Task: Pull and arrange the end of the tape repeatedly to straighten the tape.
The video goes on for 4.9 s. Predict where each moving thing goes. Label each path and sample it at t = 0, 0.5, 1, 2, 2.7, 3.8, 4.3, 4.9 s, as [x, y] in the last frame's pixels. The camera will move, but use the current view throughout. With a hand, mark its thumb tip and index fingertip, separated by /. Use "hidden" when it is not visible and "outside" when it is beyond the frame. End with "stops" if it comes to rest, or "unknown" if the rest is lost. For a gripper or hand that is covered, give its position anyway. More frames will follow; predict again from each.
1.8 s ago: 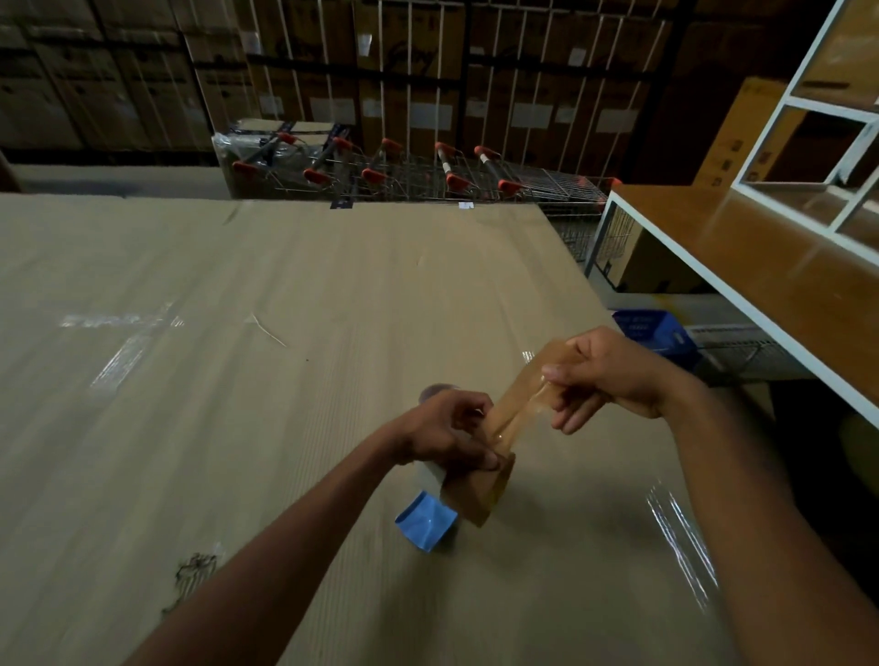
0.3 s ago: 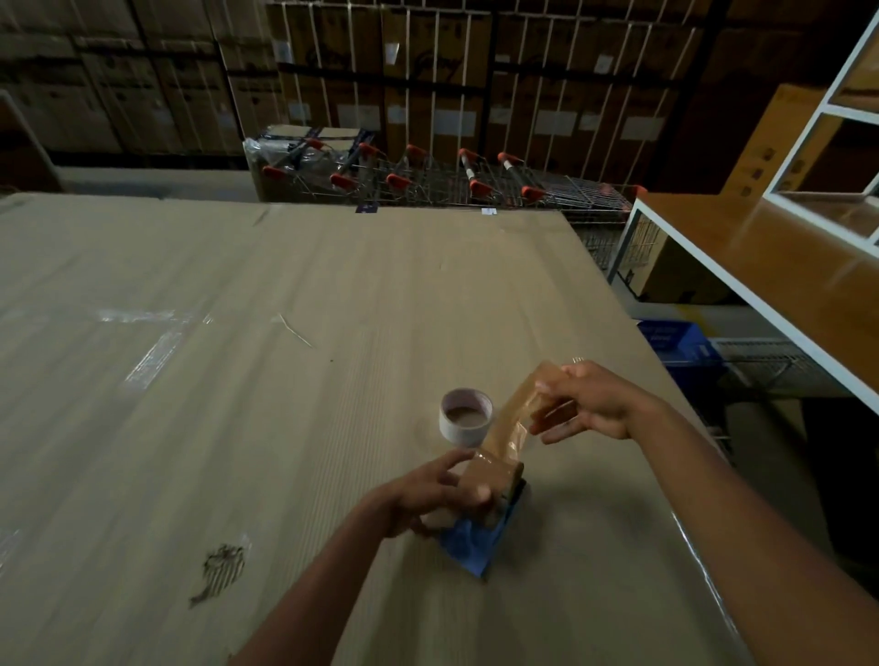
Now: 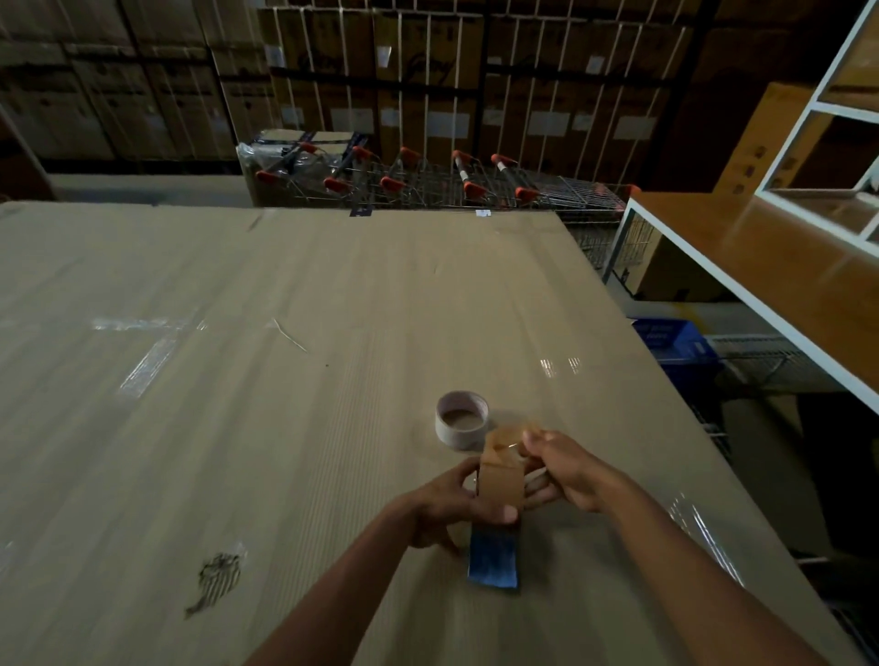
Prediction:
brown packing tape roll: [500, 492] [496, 500] [500, 549] [503, 532] [516, 539] [516, 562] [507, 545] [480, 518]
blue tape dispenser: [493, 552] [503, 559] [475, 552] [509, 461] [523, 469] [524, 514] [498, 507] [471, 478]
left hand: [518, 519]/[499, 463] [506, 489]/[508, 457] [509, 552]/[517, 481] [531, 575]/[493, 448] [545, 589]/[508, 450] [533, 604]/[512, 476] [529, 587]/[493, 466] [506, 563]/[464, 422]
right hand: [523, 432]/[510, 455] [533, 420]/[526, 439] [571, 393]/[580, 399] [531, 443]/[553, 456] [528, 423]/[544, 433] [563, 424]/[556, 426] [580, 373]/[563, 379] [584, 351]/[565, 364]

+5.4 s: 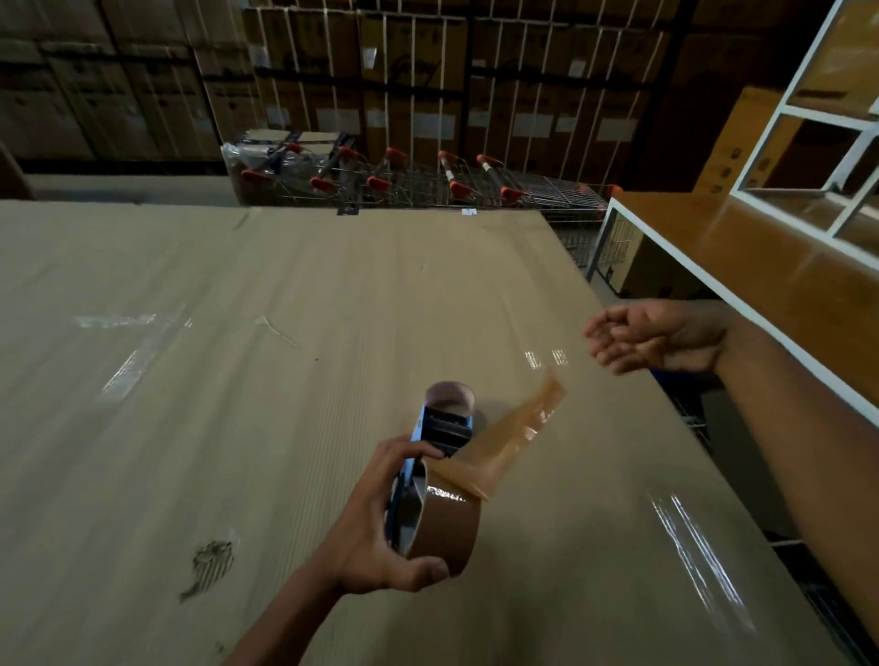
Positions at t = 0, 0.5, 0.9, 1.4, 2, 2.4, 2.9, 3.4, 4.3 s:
brown packing tape roll: [439, 519] [444, 515] [453, 525] [458, 518] [466, 516] [466, 517] [477, 523] [478, 523] [482, 533]
blue tape dispenser: [431, 453] [424, 438] [432, 443] [440, 436] [443, 435] [445, 438] [455, 441] [454, 443] [459, 455]
left hand: [451, 552]/[433, 444] [462, 564]/[441, 437] [470, 579]/[448, 444] [472, 573]/[454, 440] [483, 563]/[459, 438] [480, 560]/[454, 441] [495, 570]/[471, 444] [495, 564]/[468, 443] [498, 570]/[474, 457]
right hand: [608, 344]/[586, 343] [483, 441]/[444, 468] [478, 454]/[477, 443] [475, 436]/[478, 421] [482, 432]/[476, 434] [485, 441]/[479, 421] [498, 435]/[496, 435] [495, 445]/[489, 431] [497, 456]/[498, 441]

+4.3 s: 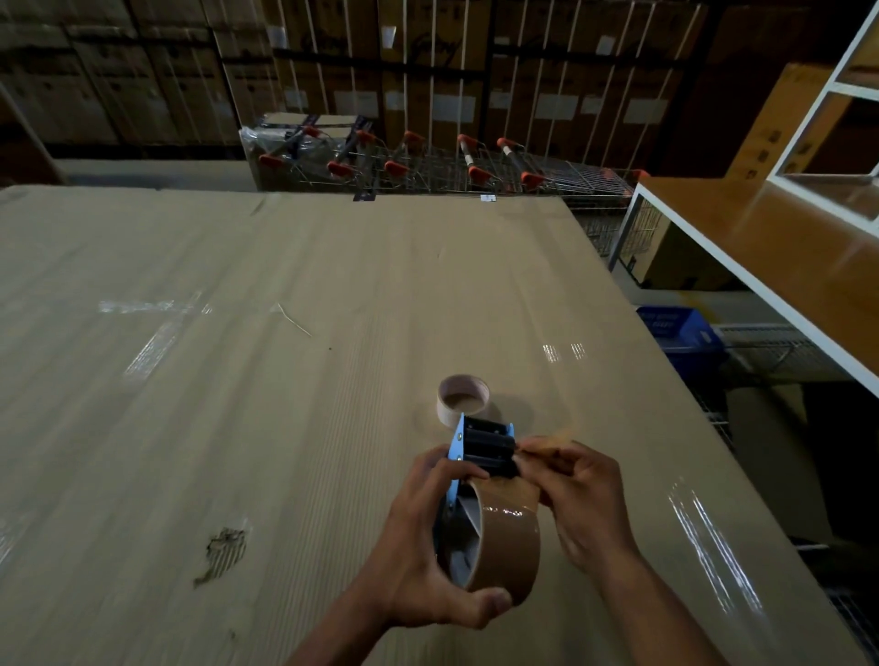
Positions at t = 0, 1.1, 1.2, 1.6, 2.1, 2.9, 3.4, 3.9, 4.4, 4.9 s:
brown packing tape roll: [496, 541] [497, 619] [505, 600] [493, 546] [500, 540] [500, 537] [499, 533] [498, 549] [521, 561] [496, 550]
blue tape dispenser: [474, 460] [498, 549] [501, 520] [477, 461] [475, 457] [474, 460] [471, 456] [475, 466] [499, 470] [471, 463]
left hand: [512, 584]/[489, 462] [492, 627]/[486, 569] [498, 619]/[487, 525] [512, 586]/[489, 465] [516, 577]/[491, 456] [518, 578]/[498, 459] [518, 571]/[489, 464] [513, 607]/[496, 476] [521, 613]/[514, 487] [517, 604]/[491, 471]
right hand: [513, 459]/[515, 445] [584, 321]/[575, 313] [577, 363]/[564, 354] [516, 453]/[517, 433] [526, 435]/[520, 435] [519, 456]/[511, 453] [520, 434]/[516, 437] [524, 442]/[521, 450] [559, 457]/[546, 456] [509, 485]/[514, 484]

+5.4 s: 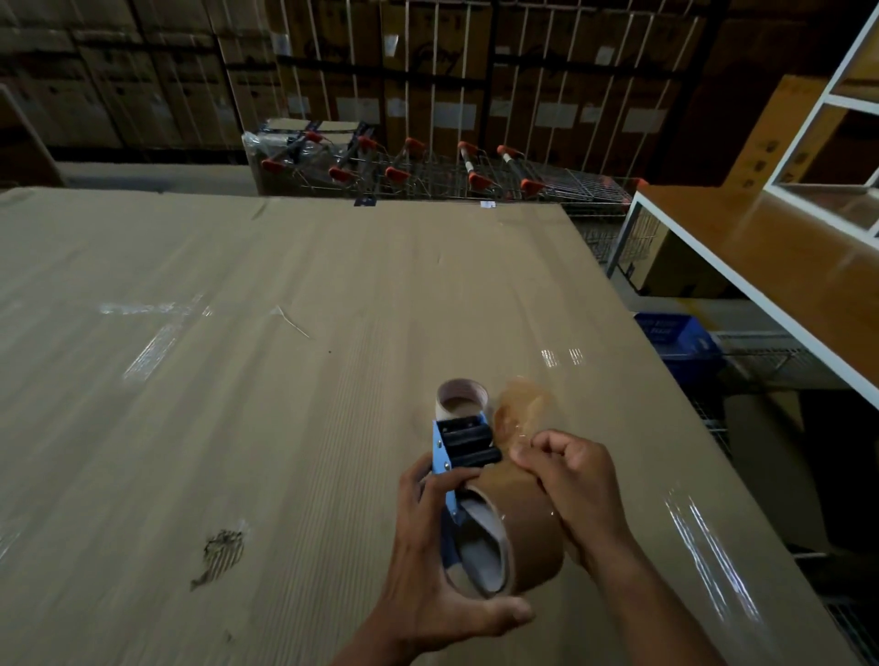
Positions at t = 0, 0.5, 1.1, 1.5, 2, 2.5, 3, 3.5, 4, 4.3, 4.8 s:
brown packing tape roll: [510, 536] [502, 541] [499, 562] [501, 569] [499, 568] [501, 572] [503, 584] [508, 573] [506, 583] [501, 577] [518, 554]
blue tape dispenser: [460, 459] [471, 461] [466, 476] [471, 478] [461, 476] [465, 480] [467, 485] [491, 482] [491, 494] [482, 494] [501, 493]
left hand: [535, 609]/[480, 466] [524, 586]/[489, 464] [522, 616]/[475, 479] [518, 589]/[472, 489] [525, 600]/[472, 494] [531, 607]/[476, 495] [526, 613]/[475, 497] [528, 600]/[495, 493] [517, 604]/[490, 513] [492, 508]/[460, 462] [509, 463]/[515, 471]
right hand: [512, 448]/[518, 466] [524, 452]/[524, 465] [539, 426]/[538, 436] [548, 434]/[555, 430] [548, 443]/[547, 442] [540, 427]/[548, 428] [550, 423]/[541, 417] [541, 431]/[543, 423] [547, 438]/[536, 434] [522, 445]/[512, 439] [526, 429]/[514, 410]

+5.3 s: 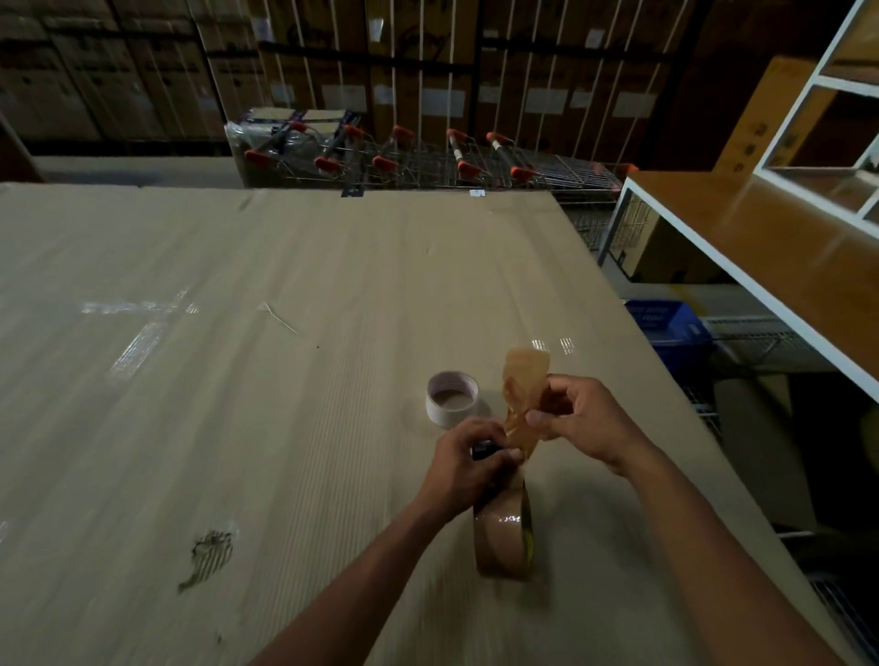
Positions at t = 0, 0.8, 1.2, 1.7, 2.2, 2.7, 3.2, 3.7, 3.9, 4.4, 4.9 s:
brown packing tape roll: [504, 531] [520, 527] [530, 529] [524, 539] [527, 546] [518, 518] [522, 518] [529, 522] [524, 546] [527, 550] [543, 546]
blue tape dispenser: [488, 467] [492, 484] [501, 485] [493, 492] [504, 486] [504, 475] [509, 475] [505, 479] [506, 486] [515, 479] [526, 477]
left hand: [510, 450]/[505, 447] [511, 440]/[510, 452] [507, 439]/[497, 449] [499, 437]/[493, 457] [504, 444]/[501, 457] [495, 434]/[492, 445] [497, 439]/[495, 440] [496, 444]/[497, 449] [515, 438]/[504, 444] [538, 481]/[543, 439] [548, 485]/[535, 458]
right hand: [528, 418]/[520, 404] [511, 470]/[532, 478] [527, 473]/[541, 478] [500, 490]/[519, 477] [499, 484]/[518, 468] [482, 519]/[528, 463] [501, 509]/[539, 472] [491, 512]/[530, 490] [532, 450]/[534, 443] [557, 439]/[557, 431] [582, 426]/[573, 417]

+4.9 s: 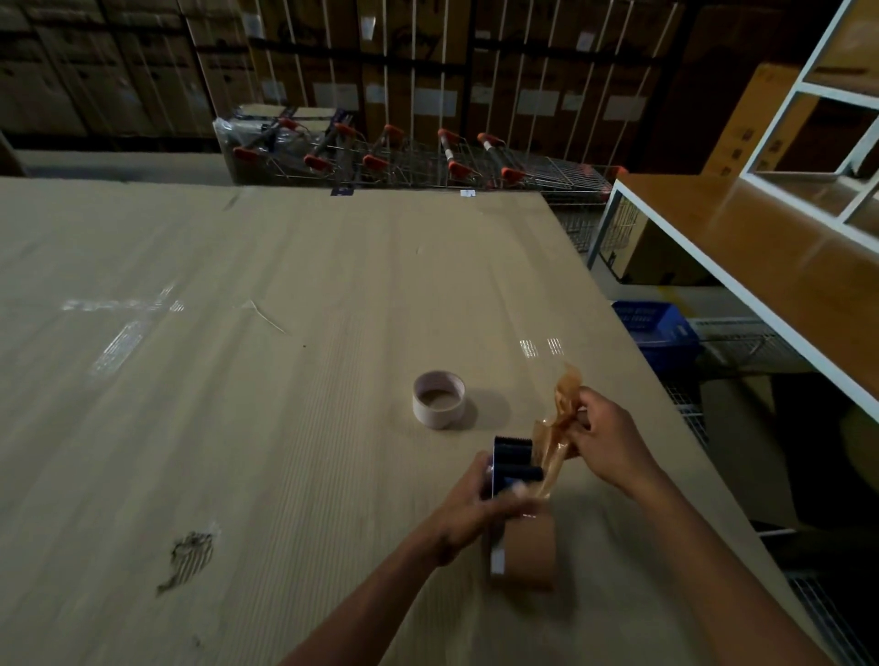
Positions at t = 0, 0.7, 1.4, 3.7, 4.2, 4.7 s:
brown packing tape roll: [526, 545] [525, 548] [514, 542] [496, 595] [465, 541] [434, 489]
blue tape dispenser: [510, 477] [497, 474] [482, 464] hidden hidden [427, 402]
left hand: [530, 484]/[519, 457] [480, 428]/[520, 450] [480, 434]/[495, 439] unknown
right hand: [566, 425]/[557, 416] [551, 400]/[546, 396] [530, 376]/[519, 363] [518, 384]/[513, 369] [491, 455]/[489, 453] [452, 445]/[442, 445]

